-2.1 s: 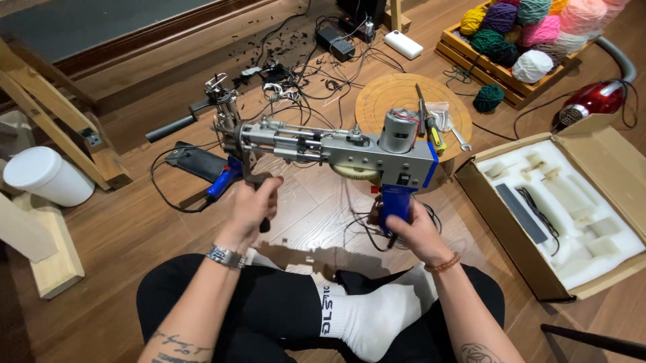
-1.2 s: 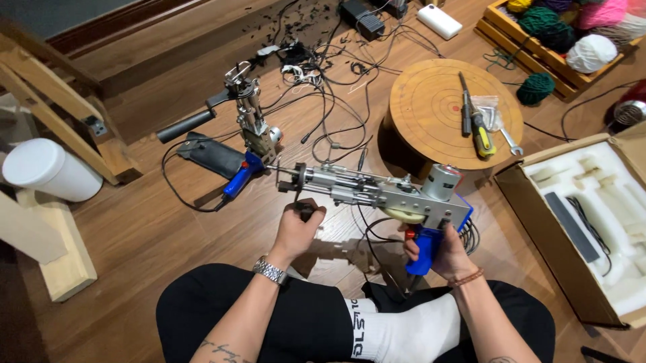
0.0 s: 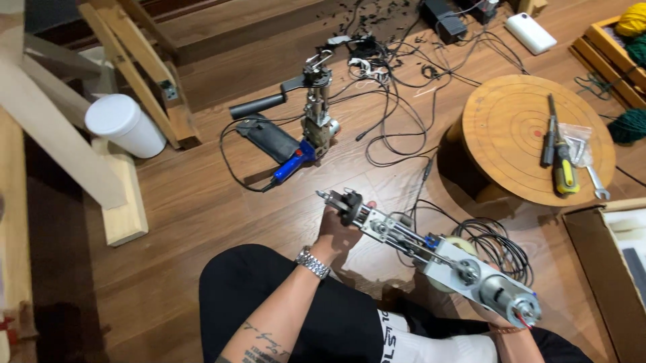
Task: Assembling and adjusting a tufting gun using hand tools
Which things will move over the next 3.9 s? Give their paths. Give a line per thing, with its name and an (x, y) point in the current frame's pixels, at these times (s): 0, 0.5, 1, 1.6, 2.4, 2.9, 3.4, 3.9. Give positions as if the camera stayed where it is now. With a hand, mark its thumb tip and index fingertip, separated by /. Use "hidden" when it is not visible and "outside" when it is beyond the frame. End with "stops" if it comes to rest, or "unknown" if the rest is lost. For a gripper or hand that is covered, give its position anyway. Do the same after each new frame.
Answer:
silver tufting gun with blue handle: (434, 260) (444, 262) (444, 254) (438, 244) (491, 202) (496, 204) (490, 204) (489, 222)
left hand: (345, 197)/(350, 198) (369, 220)/(364, 217) (363, 220)/(365, 221) (368, 211)/(354, 230) (462, 289)/(461, 278) (472, 292)/(463, 284) (470, 303)/(464, 294) (469, 304)/(458, 279)
right hand: (448, 294)/(451, 272) (452, 306)/(455, 287) unknown

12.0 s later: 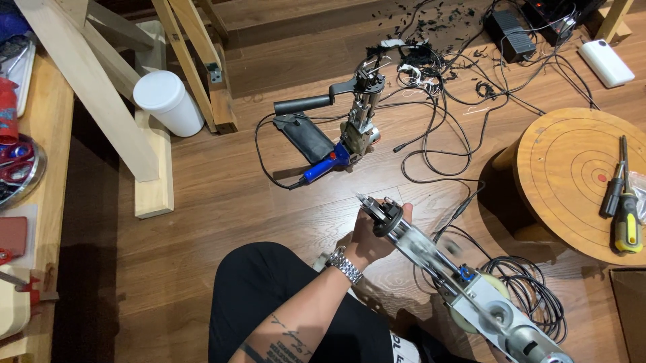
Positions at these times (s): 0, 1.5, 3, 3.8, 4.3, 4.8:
silver tufting gun with blue handle: (459, 287) (485, 272) (494, 240) (488, 233) (505, 234) (507, 276)
left hand: (413, 206)/(395, 232) (407, 219)/(405, 227) (426, 222)/(401, 235) (421, 225)/(410, 239) (456, 224)/(434, 227) (473, 256)/(464, 247)

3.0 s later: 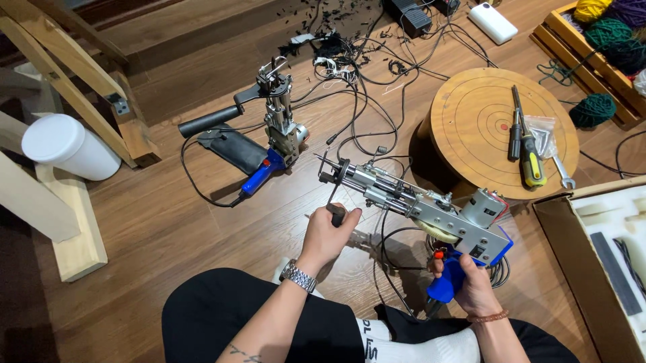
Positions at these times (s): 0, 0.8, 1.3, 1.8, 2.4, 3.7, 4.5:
silver tufting gun with blue handle: (424, 210) (412, 204) (419, 201) (433, 235) (439, 244) (449, 241) (448, 249)
round wooden stool: (503, 134) (503, 134) (503, 134) (503, 134) (503, 134) (513, 125) (519, 121)
left hand: (359, 210)/(339, 230) (353, 215)/(345, 232) (380, 207)/(363, 215) (406, 231)/(397, 225) (421, 233)/(410, 225) (426, 226)/(413, 228) (432, 244)/(412, 230)
right hand: (465, 259)/(448, 246) (425, 252)/(429, 242) (436, 261)/(443, 240) (460, 256)/(470, 239) (461, 256)/(471, 238) (521, 178)/(519, 182) (570, 318)/(579, 314)

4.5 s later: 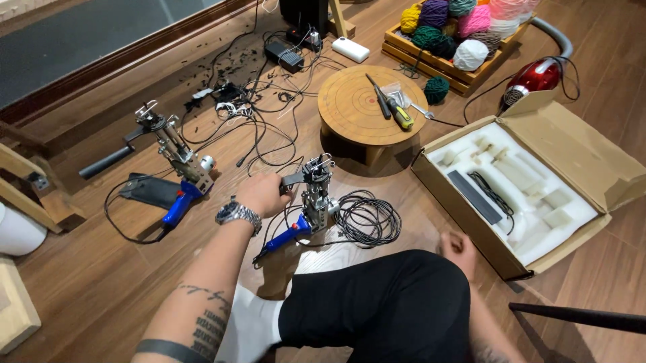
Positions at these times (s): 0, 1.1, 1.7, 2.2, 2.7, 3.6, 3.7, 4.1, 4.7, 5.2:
silver tufting gun with blue handle: (316, 202) (301, 129) (272, 139) (278, 130) stops
open cardboard box with foam insert: (510, 192) (510, 192) (510, 192) (510, 192) (510, 192) (526, 197) (539, 201) (584, 191) (574, 93) (574, 93)
left hand: (292, 197)/(280, 194) (272, 84)/(262, 90) (253, 106)/(244, 115) (259, 98)/(249, 108) (257, 98)/(242, 100) (337, 107)/(334, 101) (338, 116)/(337, 110) (351, 133)/(351, 129) (334, 132)/(332, 128) (270, 173)/(269, 177)

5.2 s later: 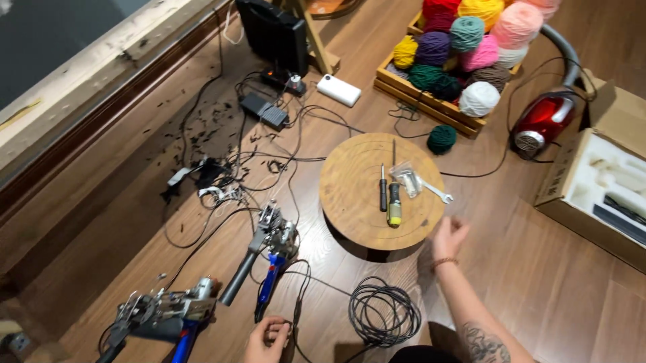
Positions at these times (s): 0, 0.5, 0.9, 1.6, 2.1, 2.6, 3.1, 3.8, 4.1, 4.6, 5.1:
pair of screwdrivers, black and yellow: (390, 195) (390, 195) (390, 194) (392, 220) outside outside outside outside outside outside outside
clear plastic bag of hex keys: (407, 178) (407, 178) (406, 176) (411, 212) (269, 246) outside outside outside hidden hidden hidden
small silver wrench: (436, 192) (424, 179) (423, 169) (422, 191) (289, 217) outside outside outside outside outside outside
left hand: (287, 324)/(285, 324) (333, 277)/(331, 274) (387, 195)/(373, 188) (412, 236)/(400, 231) outside outside outside outside outside outside outside
right hand: (447, 218)/(454, 219) (417, 190)/(425, 186) (410, 179)/(423, 173) (390, 197)/(402, 197) (251, 249)/(268, 261) outside outside outside outside outside unknown

